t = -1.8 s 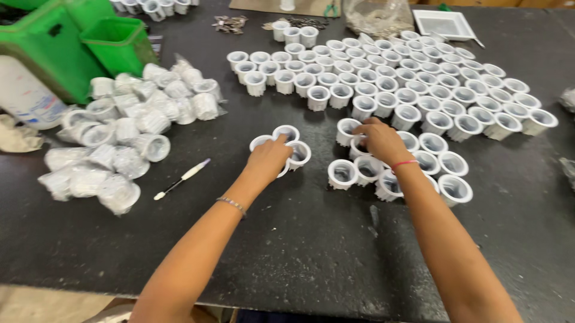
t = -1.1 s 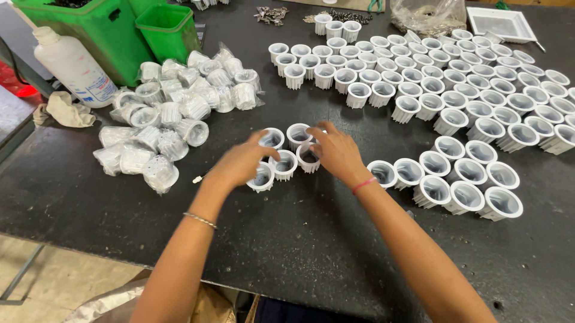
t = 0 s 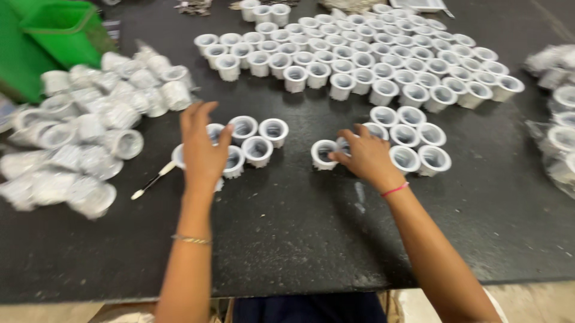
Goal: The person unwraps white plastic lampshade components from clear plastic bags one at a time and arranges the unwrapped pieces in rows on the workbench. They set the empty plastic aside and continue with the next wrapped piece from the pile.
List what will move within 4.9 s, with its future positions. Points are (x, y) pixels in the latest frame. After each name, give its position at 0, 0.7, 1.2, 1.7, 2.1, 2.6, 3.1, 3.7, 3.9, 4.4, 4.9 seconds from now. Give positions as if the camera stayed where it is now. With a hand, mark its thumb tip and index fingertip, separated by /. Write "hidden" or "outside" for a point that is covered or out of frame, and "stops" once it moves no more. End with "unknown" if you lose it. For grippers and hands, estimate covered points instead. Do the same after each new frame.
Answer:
white plastic lampshade cup: (325, 153) (274, 184) (229, 190) stops
white plastic lampshade cup: (348, 145) (292, 157) (250, 171) stops
white plastic lampshade cup: (375, 159) (375, 159) (375, 159) (328, 167) (278, 150) (271, 148) stops
white plastic lampshade cup: (384, 118) (384, 118) (384, 118) (384, 118) (384, 118) (384, 118) (384, 118) (382, 121) (363, 131) (297, 135) (293, 134)
white plastic lampshade cup: (404, 136) (404, 136) (404, 136) (404, 136) (404, 136) (404, 136) (403, 136) (402, 137) (379, 140) (312, 151) (315, 154)
white plastic lampshade cup: (374, 133) (374, 133) (374, 133) (374, 133) (374, 133) (374, 133) (374, 133) (369, 150) (360, 151) (287, 165) (280, 168)
white plastic lampshade cup: (403, 160) (403, 160) (403, 160) (403, 160) (403, 160) (403, 160) (403, 160) (401, 165) (389, 168) (317, 180) (314, 180)
left hand: (229, 127)/(212, 105) (204, 136)/(200, 126) (202, 136)/(196, 126) (200, 135)/(196, 129) (193, 137)/(185, 131) (186, 141)/(180, 133) stops
right hand: (332, 155)/(343, 133) (279, 180)/(271, 169) (239, 173)/(246, 154) (330, 181)/(330, 172) (294, 162)/(290, 150) (401, 151)/(411, 134) (378, 162)/(387, 125) (381, 153)/(387, 125) (373, 153)/(370, 135) (302, 160)/(301, 138) (321, 198)/(322, 157)

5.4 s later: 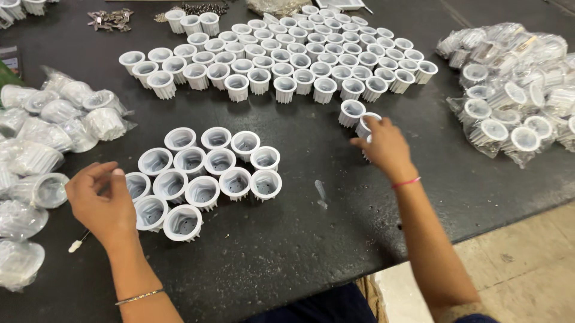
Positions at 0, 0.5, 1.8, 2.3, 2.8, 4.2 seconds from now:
white marker pen: (81, 240) (81, 240) (81, 240) (81, 240) (81, 240) (76, 210)
white plastic lampshade cup: (351, 112) (352, 111) (271, 133) stops
white plastic lampshade cup: (369, 124) (376, 117) (371, 112) (312, 137) (304, 138) (298, 139)
left hand: (121, 176)/(115, 169) (128, 171)/(123, 165) (120, 175)/(116, 169) (89, 179)/(80, 175) (164, 165)/(142, 155) (93, 199)/(65, 195)
right hand: (349, 144)/(360, 118) (352, 130)/(358, 114) (354, 112)/(363, 96) (315, 142)/(318, 123) (312, 123)/(310, 119) (321, 124)/(320, 119)

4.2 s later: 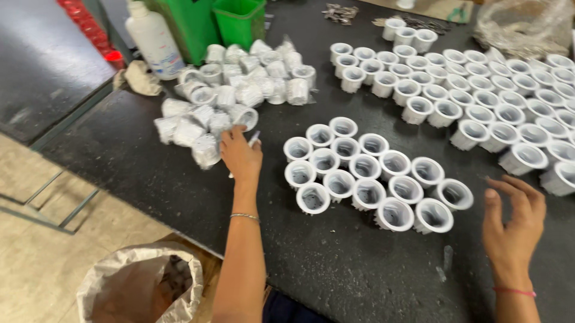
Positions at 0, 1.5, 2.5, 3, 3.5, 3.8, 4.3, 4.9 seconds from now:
white marker pen: (251, 144) (244, 155) stops
white plastic lampshade cup: (394, 215) (411, 190) (419, 194) (426, 189) (418, 190) stops
left hand: (258, 141)/(248, 129) (390, 182)/(396, 187) (405, 196)/(404, 193) (401, 194)/(394, 169) (400, 189)/(397, 174) (398, 186)/(396, 173) (402, 192)/(395, 171) (397, 190)/(402, 171)
right hand: (492, 195)/(494, 189) (431, 207)/(423, 193) (436, 203)/(421, 191) (420, 212)/(440, 190) (407, 215)/(434, 194) (413, 210)/(426, 195) (408, 213)/(435, 198) (413, 211)/(433, 192)

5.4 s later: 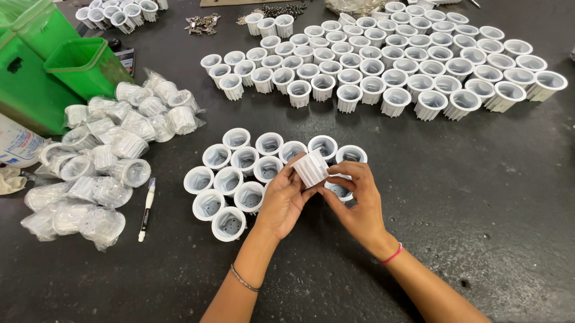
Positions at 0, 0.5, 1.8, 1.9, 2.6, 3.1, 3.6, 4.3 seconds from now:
white plastic lampshade cup: (351, 156) (351, 156) (351, 156) (351, 156) (364, 146) (331, 167) (321, 165) (321, 165)
white plastic lampshade cup: (311, 169) (308, 169) (413, 121) stops
left hand: (301, 176)/(306, 155) (296, 174)/(303, 151) (299, 173)/(281, 141) (297, 173)/(280, 142) (302, 172)/(296, 152) (313, 173)/(317, 158) (307, 171)/(310, 162) (306, 173)/(306, 165)
right hand: (323, 191)/(336, 167) (322, 193)/(333, 171) (414, 138)/(427, 123) (412, 140)/(426, 120) (385, 154)/(380, 146) (356, 166)/(351, 159) (345, 172)/(340, 160) (343, 170)/(333, 162)

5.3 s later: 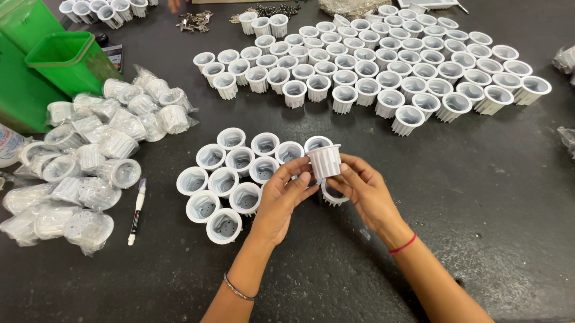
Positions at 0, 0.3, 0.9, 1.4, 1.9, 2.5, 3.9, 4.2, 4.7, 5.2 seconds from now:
white plastic lampshade cup: (317, 144) (317, 144) (317, 144) (317, 144) (317, 144) (317, 144) (315, 161) (315, 161) (304, 165) (300, 163)
white plastic lampshade cup: (325, 161) (319, 167) (297, 169) (313, 180) (379, 136) (366, 110) stops
left hand: (306, 176)/(310, 161) (305, 175)/(312, 162) (283, 167)/(305, 161) (290, 170)/(305, 163) (290, 168)/(293, 154) (282, 162)/(283, 151) (311, 179)/(303, 163) (313, 181)/(304, 164) (306, 177)/(292, 165) (280, 163)/(302, 161)
right hand: (344, 167)/(333, 159) (329, 179)/(334, 164) (336, 177)/(334, 167) (329, 185)/(325, 172) (381, 146)/(384, 138) (361, 144)/(357, 133) (333, 160)/(319, 148) (333, 160)/(319, 149) (326, 166)/(323, 155) (323, 168)/(319, 151)

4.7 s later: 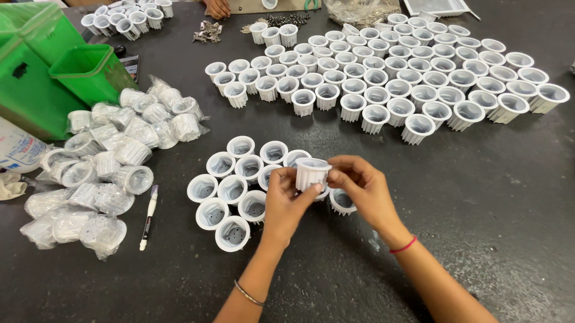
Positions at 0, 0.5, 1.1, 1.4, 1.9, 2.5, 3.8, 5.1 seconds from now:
white plastic lampshade cup: (312, 174) (308, 172) (307, 177) (313, 177) (315, 173) (458, 123) (457, 131) (457, 131)
white plastic lampshade cup: (343, 201) (343, 201) (343, 201) (343, 201) (343, 201) (343, 201) (345, 174) (326, 174)
left hand: (315, 186)/(301, 173) (288, 171)/(311, 170) (291, 177)/(315, 181) (292, 174)/(316, 178) (294, 172)/(314, 172) (294, 177)/(302, 166) (313, 183)/(316, 170) (322, 191)/(311, 168)
right hand: (334, 175)/(331, 163) (331, 177)/(327, 160) (329, 178)/(320, 165) (331, 173)/(322, 164) (335, 172)/(326, 162) (446, 136)/(457, 131) (361, 172)/(353, 180) (342, 171)/(330, 164)

